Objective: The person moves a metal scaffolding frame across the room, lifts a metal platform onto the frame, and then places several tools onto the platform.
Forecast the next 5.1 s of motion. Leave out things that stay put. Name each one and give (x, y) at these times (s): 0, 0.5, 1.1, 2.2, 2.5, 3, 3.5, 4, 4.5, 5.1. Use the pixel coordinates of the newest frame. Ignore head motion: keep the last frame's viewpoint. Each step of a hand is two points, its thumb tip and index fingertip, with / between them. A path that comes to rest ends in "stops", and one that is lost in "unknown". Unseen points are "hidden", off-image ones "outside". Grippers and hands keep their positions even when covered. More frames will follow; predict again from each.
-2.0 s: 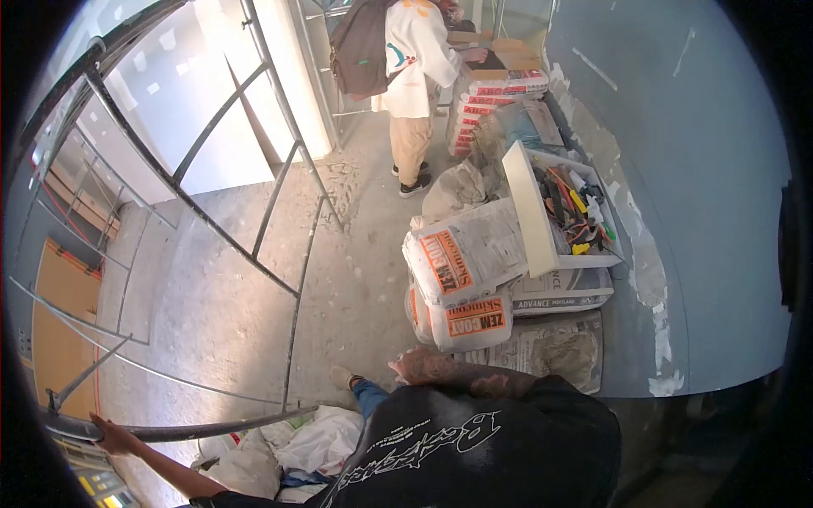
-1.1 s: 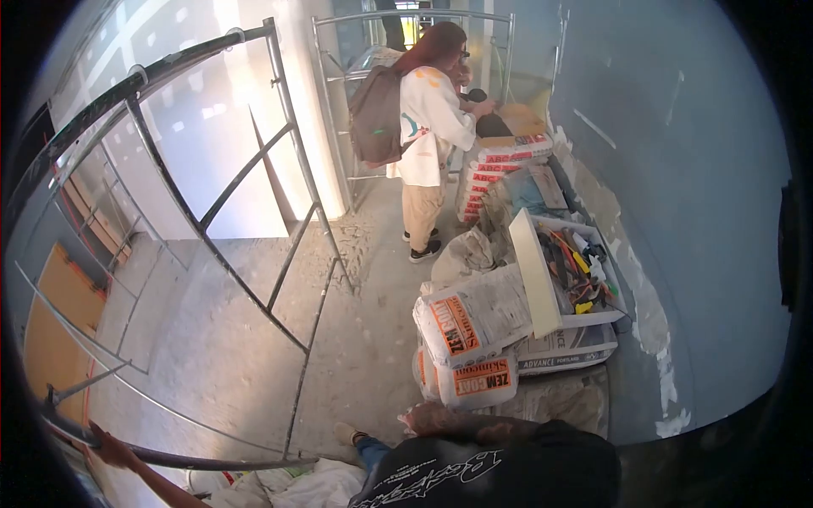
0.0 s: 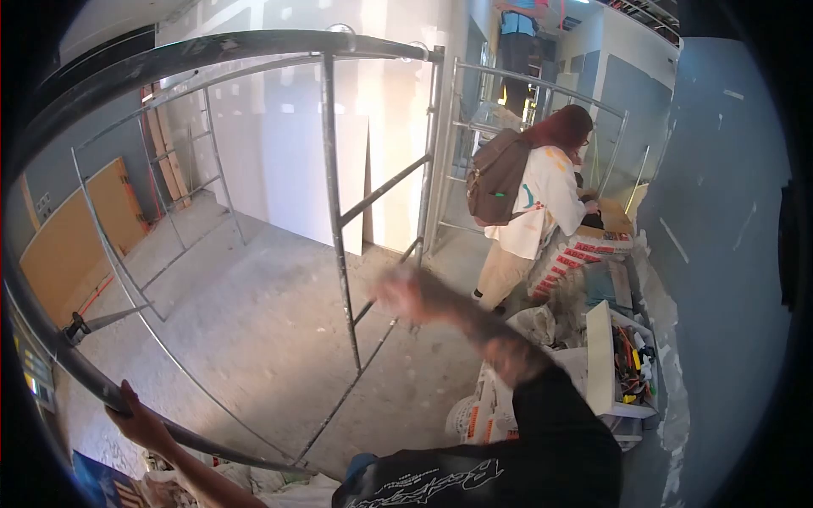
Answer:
left hand: (121, 384)/(114, 392) (123, 387)/(111, 395) (122, 388)/(111, 395) (113, 379)/(100, 382) (112, 374)/(97, 374) (116, 376)/(105, 375) (122, 381)/(106, 381) (122, 387)/(120, 387) (123, 382)/(105, 376) (126, 384)/(105, 377)
right hand: (381, 299)/(374, 293) (102, 53)/(128, 70) (106, 56)/(132, 75) (488, 429)/(469, 407) (564, 415)/(553, 398) (580, 427)/(571, 410) (589, 431)/(581, 412) (592, 419)/(587, 401) (646, 360)/(666, 301) (730, 298)/(734, 255)

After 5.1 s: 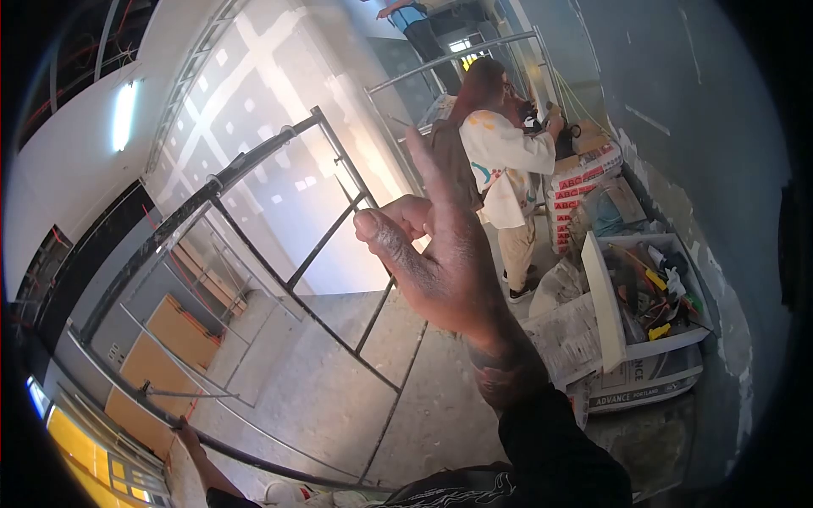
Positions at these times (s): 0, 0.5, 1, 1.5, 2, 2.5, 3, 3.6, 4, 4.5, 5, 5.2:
right hand: (369, 229)/(415, 141) (359, 243)/(407, 156) (372, 235)/(409, 134) (372, 241)/(413, 144) (374, 245)/(415, 154) (381, 246)/(420, 158) (369, 246)/(401, 163) (304, 275)/(331, 201) (275, 307)/(282, 245) (331, 397)/(323, 375) (404, 453)/(404, 442) (398, 449)/(398, 436)

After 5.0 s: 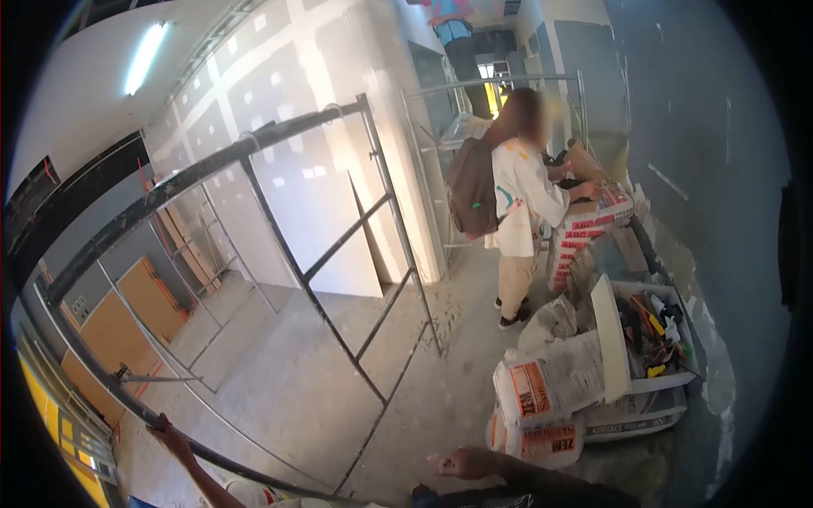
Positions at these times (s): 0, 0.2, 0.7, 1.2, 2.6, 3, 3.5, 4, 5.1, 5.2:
right hand: (438, 475)/(433, 463) (434, 471)/(429, 457) (429, 485)/(423, 469) (433, 483)/(428, 470) (437, 489)/(435, 475) (431, 488)/(428, 475) (429, 488)/(425, 474) (432, 485)/(429, 473) (437, 474)/(434, 461) (437, 475)/(434, 462)

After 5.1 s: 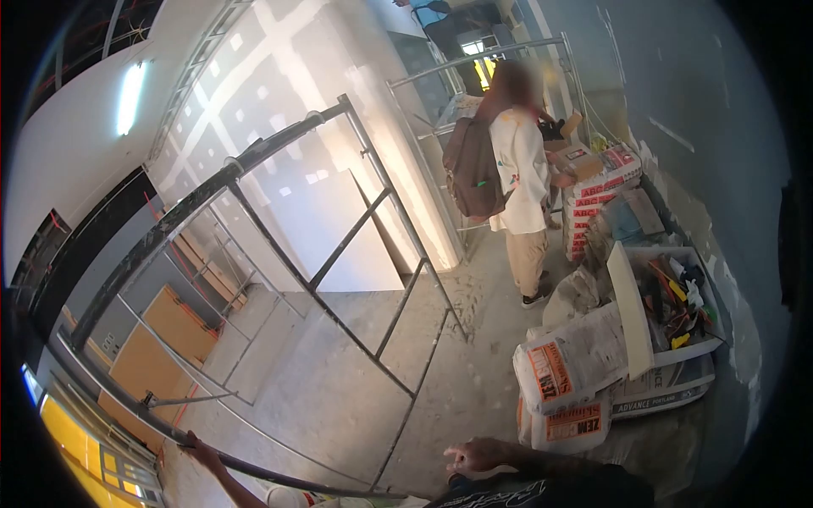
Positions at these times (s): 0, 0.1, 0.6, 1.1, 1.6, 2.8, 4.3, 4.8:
right hand: (451, 469)/(450, 455) (450, 470)/(449, 456) (449, 472)/(449, 456) (444, 479)/(442, 465) (440, 486)/(440, 471) (447, 492)/(445, 477) (446, 484)/(447, 470) (446, 484)/(447, 471)

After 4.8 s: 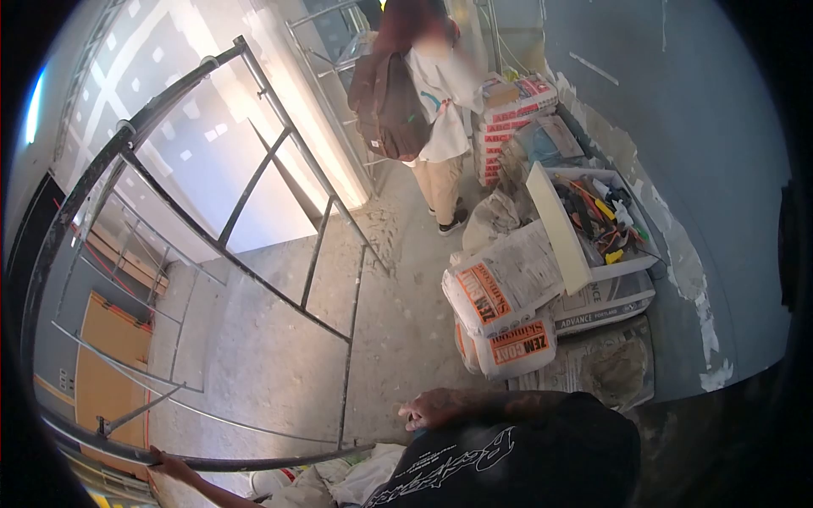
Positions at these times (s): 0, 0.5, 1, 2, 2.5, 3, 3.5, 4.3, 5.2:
left hand: (150, 447)/(148, 455) (150, 448)/(149, 455) (152, 448)/(147, 457) (151, 448)/(151, 456) (150, 448)/(150, 457) (149, 447)/(150, 456) (149, 448)/(150, 456) (150, 449)/(150, 455) (169, 406)/(161, 422)
right hand: (411, 429)/(407, 414) (412, 431)/(406, 416) (408, 430)/(402, 418) (409, 424)/(402, 411) (408, 425)/(405, 412) (409, 426)/(404, 414) (405, 427)/(404, 415) (404, 427)/(400, 413) (359, 393)/(358, 383)

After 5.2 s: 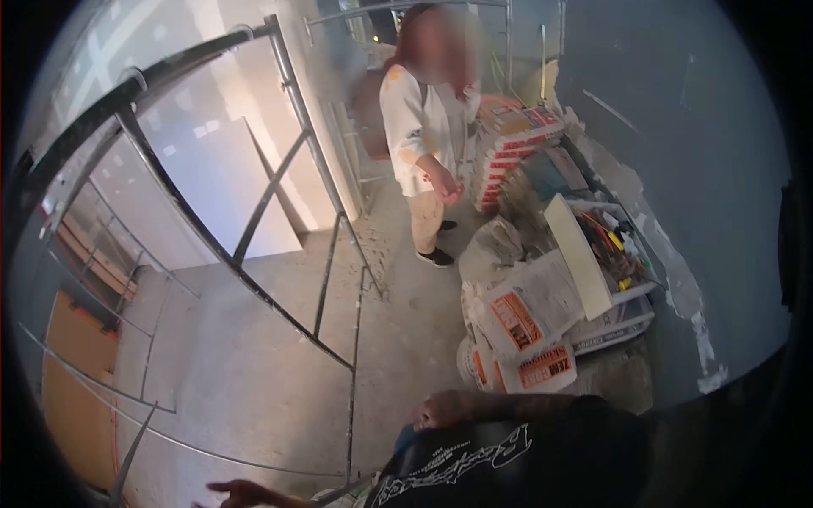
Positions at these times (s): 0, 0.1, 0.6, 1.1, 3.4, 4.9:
metal scaffolding frame: (236, 263) (236, 263) (236, 263) (234, 262) (277, 158) hidden
left hand: (199, 488)/outside (199, 446)/(187, 455) (225, 276)/(203, 261) (227, 239)/(235, 251) (180, 177)/(184, 166) unknown
right hand: (427, 436)/(418, 425) (405, 424)/(401, 410) (389, 398)/(394, 391) (404, 408)/(416, 406) (185, 58)/(179, 49) unknown

